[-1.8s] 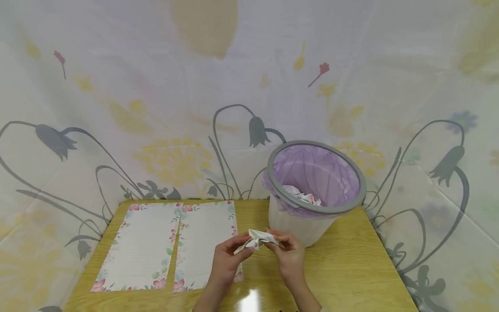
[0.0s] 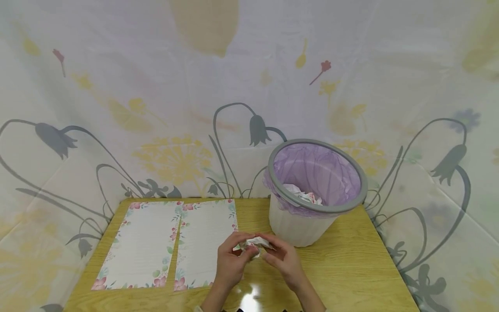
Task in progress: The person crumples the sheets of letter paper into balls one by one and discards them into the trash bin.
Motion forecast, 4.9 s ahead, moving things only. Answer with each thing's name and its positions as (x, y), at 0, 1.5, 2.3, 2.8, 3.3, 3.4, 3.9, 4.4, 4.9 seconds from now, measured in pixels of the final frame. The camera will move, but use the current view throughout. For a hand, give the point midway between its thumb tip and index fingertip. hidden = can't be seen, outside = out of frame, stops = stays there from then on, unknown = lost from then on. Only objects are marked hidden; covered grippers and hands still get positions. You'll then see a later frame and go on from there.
crumpled floral letter paper: (257, 244) (258, 249) (260, 248) (264, 259) (262, 263) (262, 262) (264, 252) (263, 249) (262, 244)
left hand: (258, 241) (262, 257) (265, 247) (260, 262) (263, 270) (263, 267) (266, 251) (264, 250) (261, 247)
right hand: (262, 242) (264, 247) (264, 248) (265, 255) (262, 259) (261, 256) (263, 245) (268, 237) (264, 243)

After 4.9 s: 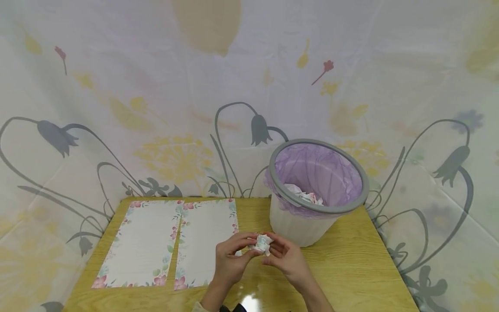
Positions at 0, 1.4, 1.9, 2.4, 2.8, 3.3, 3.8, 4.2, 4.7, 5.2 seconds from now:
crumpled floral letter paper: (263, 244) (262, 241) (258, 242) (255, 239) (252, 238) (251, 239) (249, 239) (249, 238) (249, 229) (255, 203)
left hand: (261, 247) (264, 244) (262, 242) (257, 240) (253, 239) (251, 240) (250, 241) (250, 239) (248, 231) (253, 205)
right hand: (265, 243) (268, 240) (266, 243) (277, 237) (318, 230) (364, 214) (378, 192) (366, 188) stops

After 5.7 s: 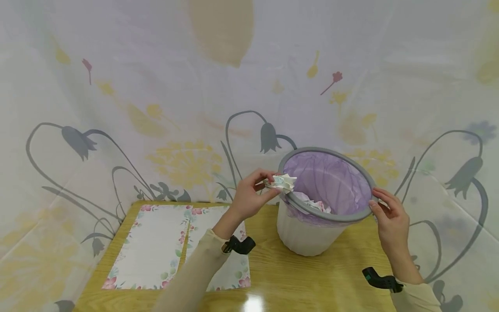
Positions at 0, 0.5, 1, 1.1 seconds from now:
crumpled floral letter paper: (282, 183) (303, 170) (321, 164) (323, 162)
left hand: (278, 186) (298, 172) (321, 162) (323, 161)

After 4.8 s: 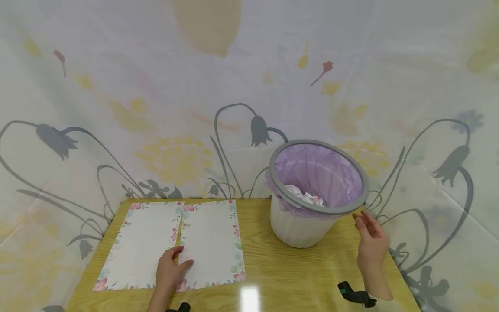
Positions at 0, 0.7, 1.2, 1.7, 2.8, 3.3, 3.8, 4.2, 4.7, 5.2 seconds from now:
floral letter paper sheet: (211, 244) (213, 244) (223, 256) (230, 260) (236, 251) stops
left hand: (191, 253) (197, 256) (205, 261) (210, 264) (212, 254) (206, 254) (207, 250) (217, 247) (238, 241) (241, 241)
right hand: (359, 213) (295, 254) (278, 251) (267, 246) (266, 238) (272, 238) (271, 232) (262, 236) (252, 238) (248, 242)

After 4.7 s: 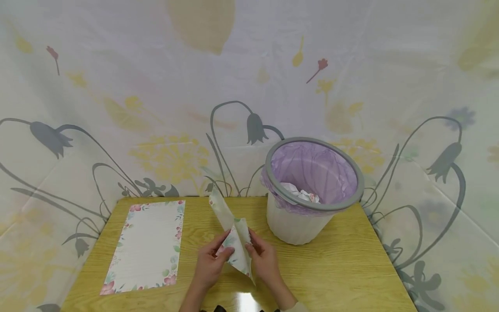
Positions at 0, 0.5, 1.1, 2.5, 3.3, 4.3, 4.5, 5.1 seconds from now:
floral letter paper sheet: (235, 242) (233, 244) (236, 243) (241, 253) (240, 257) (244, 258) (244, 258) (238, 247)
left hand: (235, 239) (238, 238) (228, 229) (239, 241) (241, 244) (241, 239) (241, 237) (233, 229)
right hand: (248, 235) (244, 239) (250, 239) (247, 245) (244, 230) (247, 236) (246, 237) (237, 246)

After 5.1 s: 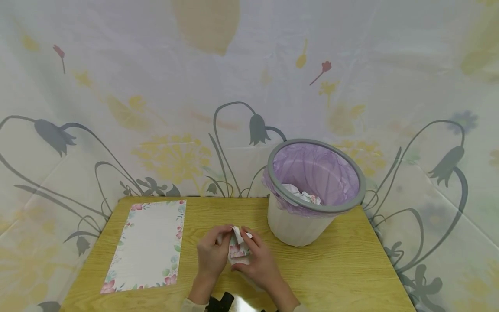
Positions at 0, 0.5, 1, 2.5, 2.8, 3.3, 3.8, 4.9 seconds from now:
floral letter paper sheet: (239, 248) (240, 244) (245, 247) (245, 247) (248, 249) (248, 250) (247, 247) (249, 251)
left hand: (234, 229) (235, 230) (238, 235) (247, 237) (248, 239) (248, 235) (250, 244) (250, 244)
right hand: (238, 247) (242, 241) (250, 241) stops

